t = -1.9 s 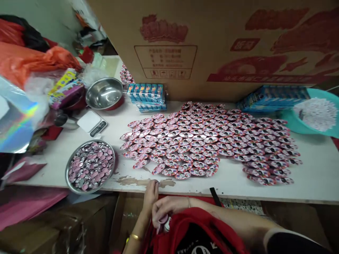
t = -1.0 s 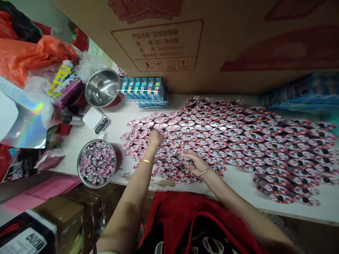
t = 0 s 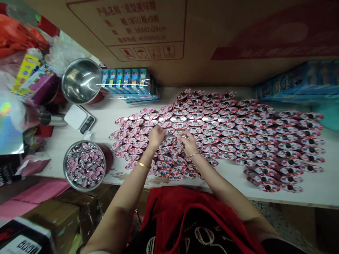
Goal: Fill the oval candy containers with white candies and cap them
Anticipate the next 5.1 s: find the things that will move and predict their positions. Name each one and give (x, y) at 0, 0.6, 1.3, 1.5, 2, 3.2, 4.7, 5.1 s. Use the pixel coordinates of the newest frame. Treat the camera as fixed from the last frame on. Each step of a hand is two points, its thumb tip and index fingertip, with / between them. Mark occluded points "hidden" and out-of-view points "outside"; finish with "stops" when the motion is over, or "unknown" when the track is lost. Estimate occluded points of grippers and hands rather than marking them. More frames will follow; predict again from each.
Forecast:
handful of pink round foil caps: (181, 140) (180, 139) (171, 150) (171, 152) (166, 161) (159, 165) (163, 168) (164, 168)
left hand: (167, 131)/(164, 131) (175, 134)/(171, 137) (158, 138)/(154, 142) (158, 140)/(156, 141) (157, 153)/(159, 156) (156, 162)/(155, 160) (149, 155)/(149, 155) (153, 152)/(150, 155)
right hand: (178, 135)/(181, 135) (177, 137)/(178, 136) (171, 142)/(169, 146) (170, 142)/(167, 148) (163, 151)/(163, 158) (155, 158)/(157, 163) (159, 162)/(159, 167) (159, 167)/(159, 165)

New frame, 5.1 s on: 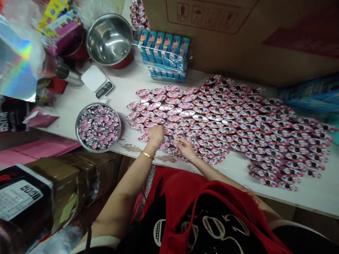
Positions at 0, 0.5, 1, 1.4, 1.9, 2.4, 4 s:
handful of pink round foil caps: (178, 145) (171, 150) (178, 152) (182, 160) (186, 163) (186, 162) hidden
left hand: (167, 129)/(164, 132) (168, 143)/(167, 143) (163, 136)/(158, 136) (182, 162)/(185, 155) (173, 150)/(172, 151) (175, 150)/(172, 151) (183, 145)/(182, 146)
right hand: (174, 142)/(173, 142) (168, 142)/(170, 144) (175, 146)/(173, 145) (179, 150)/(177, 149) (183, 153)/(181, 159) (183, 153)/(180, 158) unknown

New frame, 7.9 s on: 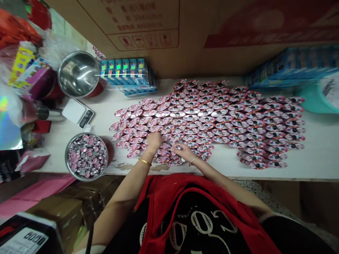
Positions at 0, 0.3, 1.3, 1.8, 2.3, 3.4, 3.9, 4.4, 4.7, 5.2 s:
handful of pink round foil caps: (178, 149) (176, 148) (176, 139) (180, 137) (183, 132) (195, 105) (198, 104) (195, 102) (192, 103) (186, 95)
left hand: (166, 137)/(162, 139) (178, 143)/(173, 146) (174, 136)/(173, 137) (169, 128)/(164, 129) (179, 127)/(175, 130) (190, 95)/(184, 97) (179, 81)/(174, 79) (176, 84)/(176, 86) (174, 86)/(173, 89) (175, 87)/(174, 89)
right hand: (172, 149)/(172, 150) (172, 147)/(174, 149) (172, 140)/(172, 139) (175, 138)/(175, 136) (178, 131)/(178, 131) (196, 97)/(193, 102) (200, 89)/(196, 96) (196, 90)/(192, 96) (190, 91)/(188, 98) (181, 89)/(178, 89)

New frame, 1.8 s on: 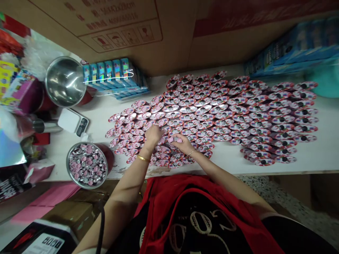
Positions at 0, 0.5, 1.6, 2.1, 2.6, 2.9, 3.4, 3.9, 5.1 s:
handful of pink round foil caps: (176, 140) (179, 135) (190, 104) (192, 103) (190, 101) (186, 103) (179, 93) (172, 92) (181, 111)
left hand: (165, 131)/(160, 132) (174, 130)/(170, 134) (184, 94)/(177, 96) (171, 79)/(166, 77) (168, 82)/(168, 84) (166, 84)/(166, 87) (167, 85)/(167, 87) (166, 87)/(164, 84) (168, 98)/(168, 100)
right hand: (172, 143)/(171, 140) (174, 136)/(173, 135) (190, 96)/(188, 101) (193, 86)/(190, 94) (188, 88)/(186, 95) (183, 91)/(181, 98) (173, 88)/(171, 88) (169, 90)/(167, 84) (177, 100)/(175, 106)

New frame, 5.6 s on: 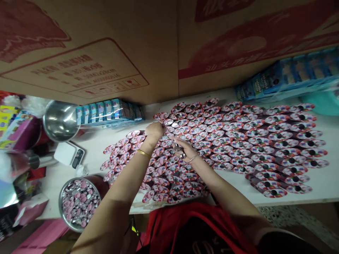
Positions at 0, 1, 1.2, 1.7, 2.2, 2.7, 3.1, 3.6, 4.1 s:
handful of pink round foil caps: (179, 150) (177, 159) (176, 160) (176, 164) (183, 164) (181, 164) (181, 163) (181, 168) (184, 170)
pink round foil cap: hidden hidden hidden hidden hidden hidden hidden (173, 157) (169, 152)
left hand: (166, 129)/(160, 130) (166, 136)/(160, 137) (170, 141)/(167, 139) (177, 161)/(176, 160) (165, 144)/(166, 143) (169, 142)/(165, 141) (171, 144)/(166, 143) (174, 157)/(174, 158) (173, 151)/(167, 151)
right hand: (176, 139)/(171, 139) (169, 153)/(169, 156) (167, 157)/(169, 160) (168, 165)/(171, 166) (176, 158)/(174, 158) (175, 160)/(175, 161) (175, 166)/(174, 155) (176, 170)/(176, 166) (178, 171)/(177, 166)

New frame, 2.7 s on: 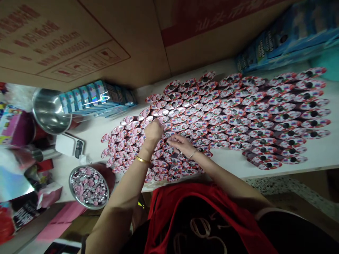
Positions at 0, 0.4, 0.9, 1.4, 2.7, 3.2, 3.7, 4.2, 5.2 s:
handful of pink round foil caps: (175, 145) (176, 145) (176, 149) (179, 151) (185, 166) (192, 180) (193, 176) (192, 179) (197, 183)
pink round foil cap: hidden hidden hidden hidden (178, 156) (169, 153) hidden hidden hidden
left hand: (164, 125)/(160, 125) (165, 127)/(160, 126) (169, 139)/(169, 140) (168, 134)/(163, 135) (179, 156)/(177, 153) (170, 151)/(167, 153) (185, 175)/(185, 167) (174, 161)/(171, 163) (197, 190)/(197, 183)
right hand: (168, 142)/(170, 142) (170, 148)/(169, 137) (171, 151)/(171, 147) (173, 152)/(173, 148) (180, 149)/(178, 162) (183, 167)/(183, 173) (186, 163)/(186, 167) (186, 168)/(185, 172) (192, 169)/(192, 177)

